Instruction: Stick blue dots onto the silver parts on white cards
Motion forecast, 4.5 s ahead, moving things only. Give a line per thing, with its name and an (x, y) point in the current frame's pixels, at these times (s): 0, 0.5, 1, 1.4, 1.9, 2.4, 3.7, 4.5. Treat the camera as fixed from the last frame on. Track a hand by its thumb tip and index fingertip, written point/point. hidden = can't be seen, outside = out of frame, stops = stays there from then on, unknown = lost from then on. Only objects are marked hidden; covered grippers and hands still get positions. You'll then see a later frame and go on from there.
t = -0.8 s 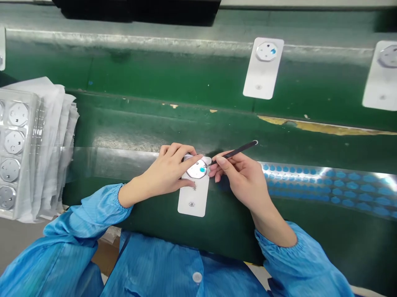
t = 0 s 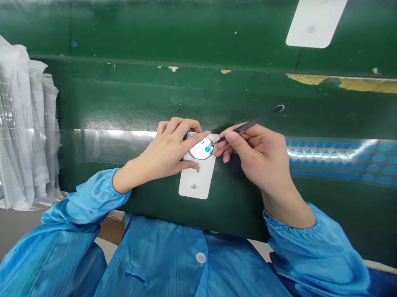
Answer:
black tweezers: (248, 125) (250, 125) (251, 125) (252, 125) (251, 125) (259, 138) hidden hidden
white card with silver disc: (198, 166) (199, 165) (199, 164) (199, 165) (199, 164) (199, 164) (191, 153) (191, 153)
left hand: (195, 164)/(207, 135) (196, 163)/(207, 135) (196, 164)/(208, 136) (198, 164)/(209, 135) (197, 164)/(208, 135) (193, 160)/(211, 133) (200, 144)/(189, 136) (198, 148)/(193, 129)
right hand: (224, 132)/(221, 137) (224, 131)/(221, 138) (224, 130)/(221, 137) (223, 131)/(222, 137) (222, 131)/(221, 137) (226, 142)/(223, 141) (197, 167)/(202, 178) (199, 168)/(202, 176)

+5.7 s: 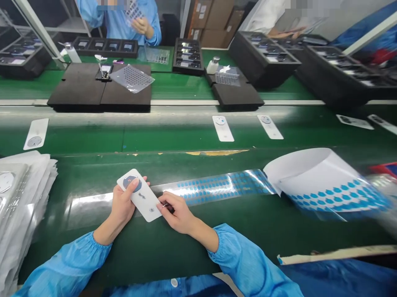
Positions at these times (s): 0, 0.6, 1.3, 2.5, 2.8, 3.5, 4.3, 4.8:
black tweezers: (167, 207) (197, 139) (222, 204) (220, 193) (219, 201) hidden (191, 182) (191, 186)
white card with silver disc: (140, 195) (176, 130) (202, 134) stops
white card with silver disc: (36, 134) (36, 134) (36, 134) (36, 134) (36, 134) (59, 132) (154, 215) (162, 208)
left hand: (139, 179)/(139, 181) (137, 181)/(148, 196) (137, 183)/(143, 199) unknown
right hand: (157, 206)/(159, 210) (189, 140)/(189, 148) (225, 210)/(220, 201) (225, 198)/(223, 195) (223, 203)/(218, 199) unknown

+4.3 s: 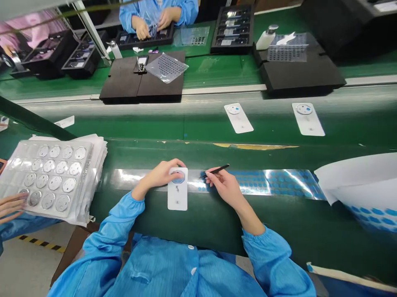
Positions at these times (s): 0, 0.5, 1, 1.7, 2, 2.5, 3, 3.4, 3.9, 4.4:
black tweezers: (215, 171) (215, 174) (209, 163) (207, 163) (207, 163) (207, 163) (207, 164) (207, 164) (211, 167) (204, 170)
white card with silver disc: (177, 189) (184, 185) (184, 180) (185, 177) (185, 178) (185, 178) (185, 178) (185, 178) (187, 175) (194, 178)
left hand: (183, 176)/(184, 168) (185, 184)/(187, 171) (186, 184)/(188, 171) (188, 183)/(189, 171) (188, 183)/(189, 171) (188, 183)/(189, 170) (189, 184)/(189, 170) (189, 185)/(189, 168) (193, 183)/(188, 171) (197, 184)/(191, 171)
right hand: (208, 173)/(206, 174) (207, 176)/(206, 178) (199, 164)/(200, 169) (197, 164)/(199, 170) (197, 164)/(198, 170) (197, 164)/(198, 169) (197, 164)/(198, 170) (197, 165)/(198, 170) (204, 170)/(201, 170) (194, 173)/(198, 181)

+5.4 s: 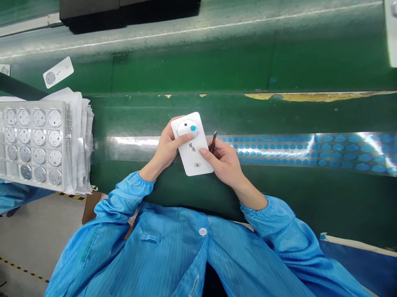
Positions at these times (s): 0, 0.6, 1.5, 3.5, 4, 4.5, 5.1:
black tweezers: (213, 143) (205, 148) (203, 147) (332, 54) (293, 116) (239, 145) (235, 147)
white card with silver disc: (192, 144) (186, 146) (182, 144) (316, 20) stops
white card with silver disc: (58, 73) (58, 73) (58, 73) (92, 64) (102, 61) (100, 38) (192, 158)
left hand: (196, 135)/(189, 121) (196, 132)/(188, 127) (185, 131)/(185, 122) (118, 74)/(105, 61) (110, 54)/(81, 63) (101, 13)/(81, 17) (187, 155)/(197, 136)
right hand: (200, 149)/(201, 152) (192, 154)/(192, 155) (191, 153)/(192, 155) (315, 49)/(299, 71) (287, 117)/(274, 110) (228, 148)/(220, 150) (226, 150)/(219, 155)

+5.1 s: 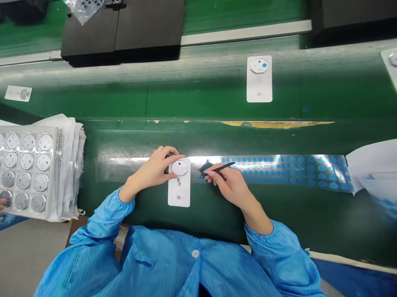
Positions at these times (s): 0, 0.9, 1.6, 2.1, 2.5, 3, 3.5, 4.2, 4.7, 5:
black tweezers: (218, 169) (199, 153) (200, 155) (217, 157) (198, 163) (198, 163) (194, 167) (187, 171) (184, 173) (183, 173)
white card with silver disc: (179, 181) (175, 181) (177, 183) (176, 183) (183, 184) (180, 184) (172, 179) (162, 174) (154, 171) (153, 171)
left hand: (177, 176)/(185, 158) (179, 178)/(185, 161) (179, 183)/(185, 160) (181, 180)/(178, 163) (189, 179)/(180, 159) (190, 180)/(183, 159) (181, 166)/(179, 150) (169, 159)/(159, 136) (154, 149)/(145, 129) (153, 151)/(147, 130)
right hand: (210, 172)/(206, 176) (188, 156)/(191, 162) (189, 159)/(190, 163) (207, 159)/(201, 160) (184, 170)/(189, 174) (185, 169)/(190, 174) (181, 175)/(180, 169) (177, 177)/(177, 176) (173, 181)/(174, 177) (171, 180)/(175, 179)

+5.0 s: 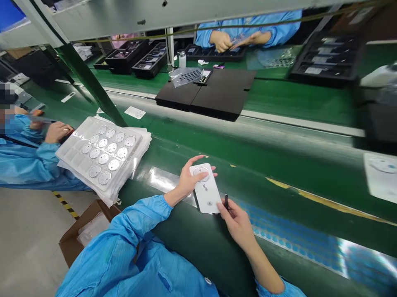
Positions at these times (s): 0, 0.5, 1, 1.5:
black tweezers: (226, 203) (289, 160) (295, 250) (283, 237)
white card with silver disc: (207, 188) (266, 142) (247, 149) (247, 149)
left hand: (210, 173)/(202, 156) (206, 169)/(210, 174) (213, 178)/(198, 190) (213, 174)/(203, 181)
right hand: (215, 204)/(215, 206) (276, 155)/(279, 163) (284, 241)/(288, 239) (280, 240)/(285, 235)

